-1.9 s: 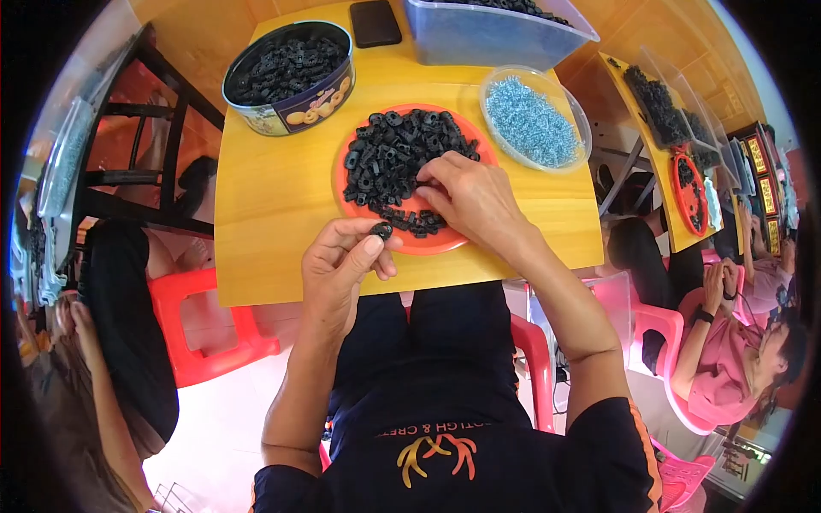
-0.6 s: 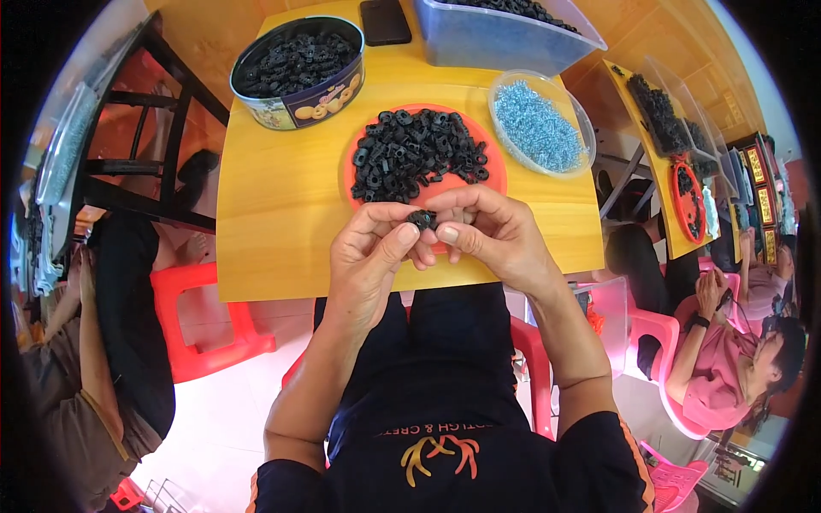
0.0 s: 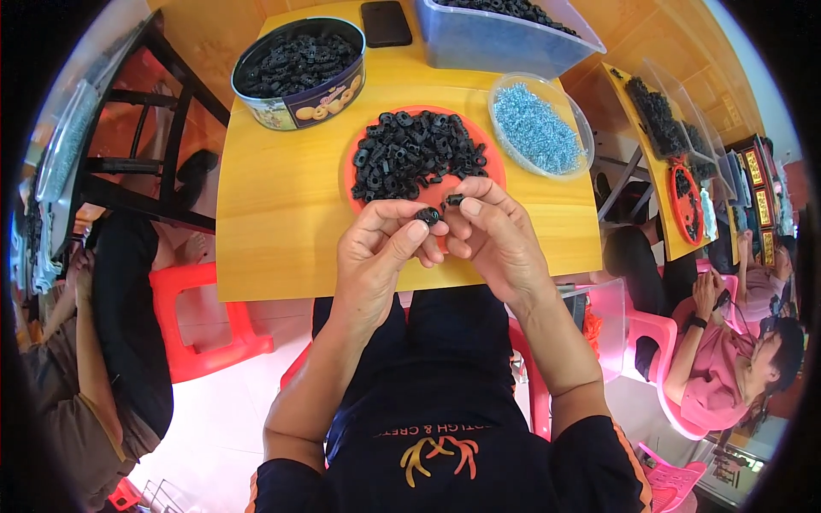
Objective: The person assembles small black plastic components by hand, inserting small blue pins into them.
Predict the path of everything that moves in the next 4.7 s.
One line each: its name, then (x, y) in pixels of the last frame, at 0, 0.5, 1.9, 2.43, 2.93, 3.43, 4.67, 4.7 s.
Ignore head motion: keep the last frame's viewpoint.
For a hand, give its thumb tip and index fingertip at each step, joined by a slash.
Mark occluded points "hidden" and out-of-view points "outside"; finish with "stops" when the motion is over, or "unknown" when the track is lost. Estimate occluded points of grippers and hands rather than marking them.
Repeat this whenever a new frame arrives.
black oval plastic component: (427, 217) (430, 218) (436, 229) (437, 239) (448, 236) (454, 264) (431, 240) (430, 240)
left hand: (416, 225)/(420, 210) (418, 226)/(425, 212) (426, 233)/(430, 224) (427, 242)/(431, 230) (437, 244)/(441, 231) (446, 270)/(447, 258) (423, 242)/(424, 232) (422, 243)/(423, 232)
right hand: (470, 203)/(459, 190) (457, 221)/(453, 201) (451, 237)/(455, 221) (455, 249)/(459, 233) (454, 243)/(471, 234) (467, 270)/(483, 265) (433, 242)/(457, 246) (432, 243)/(457, 248)

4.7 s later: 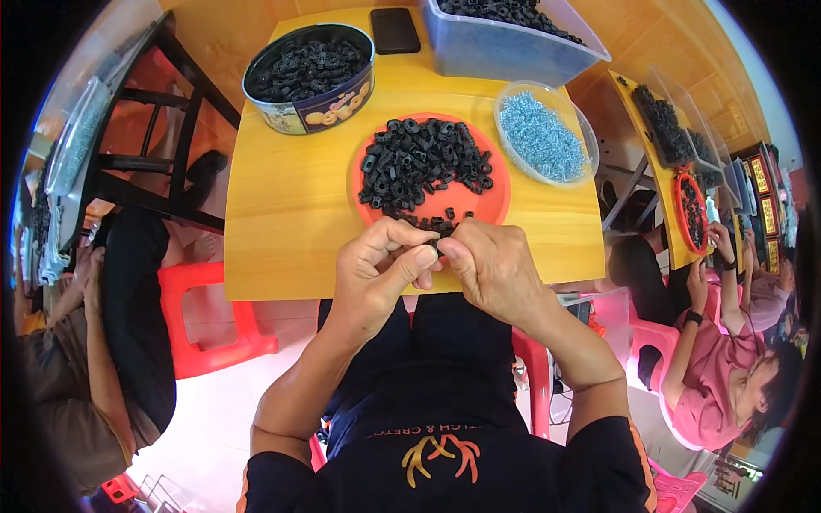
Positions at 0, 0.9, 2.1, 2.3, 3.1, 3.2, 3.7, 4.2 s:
black oval plastic component: hidden hidden hidden hidden (425, 215) (427, 221) (432, 236) (400, 234)
left hand: (427, 247)/(428, 237) (289, 76)/(276, 52) (377, 231)/(379, 218) (381, 235)/(384, 224) (407, 227)/(410, 211) (418, 229)/(421, 211) (434, 245)/(430, 230) (401, 244)/(401, 223)
right hand: (436, 248)/(461, 253) (486, 181)/(493, 179) (452, 197)/(454, 186) (445, 203)/(450, 192) (438, 221)/(431, 210) (443, 226)/(433, 213) (449, 246)/(444, 235) (517, 179)/(520, 173)

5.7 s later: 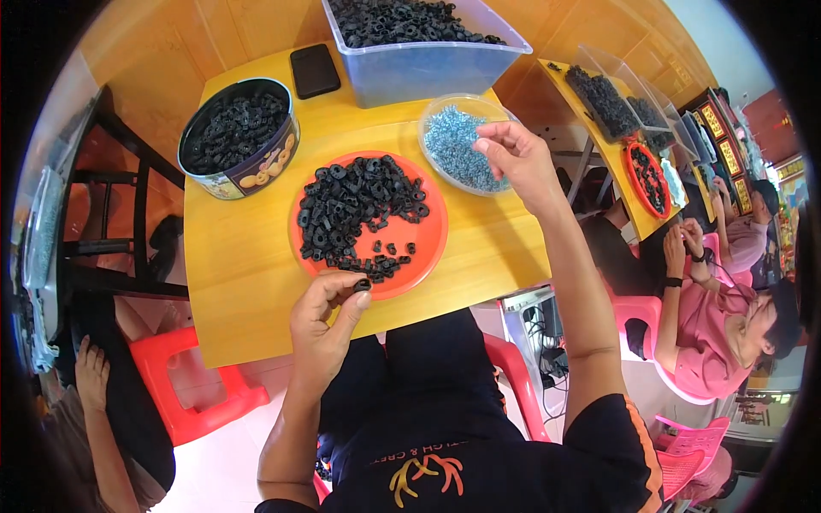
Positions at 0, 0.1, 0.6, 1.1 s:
black oval plastic component: (362, 285) (365, 281) (442, 190) (464, 168)
small blue pin: (476, 136) (478, 137) (455, 169) (473, 157)
left hand: (365, 296)/(361, 282) (368, 292)/(364, 277) (441, 199)/(438, 183) (460, 175)/(465, 163)
right hand: (480, 143)/(476, 139) (485, 139)/(479, 135) (470, 169)/(462, 167) (483, 155)/(477, 152)

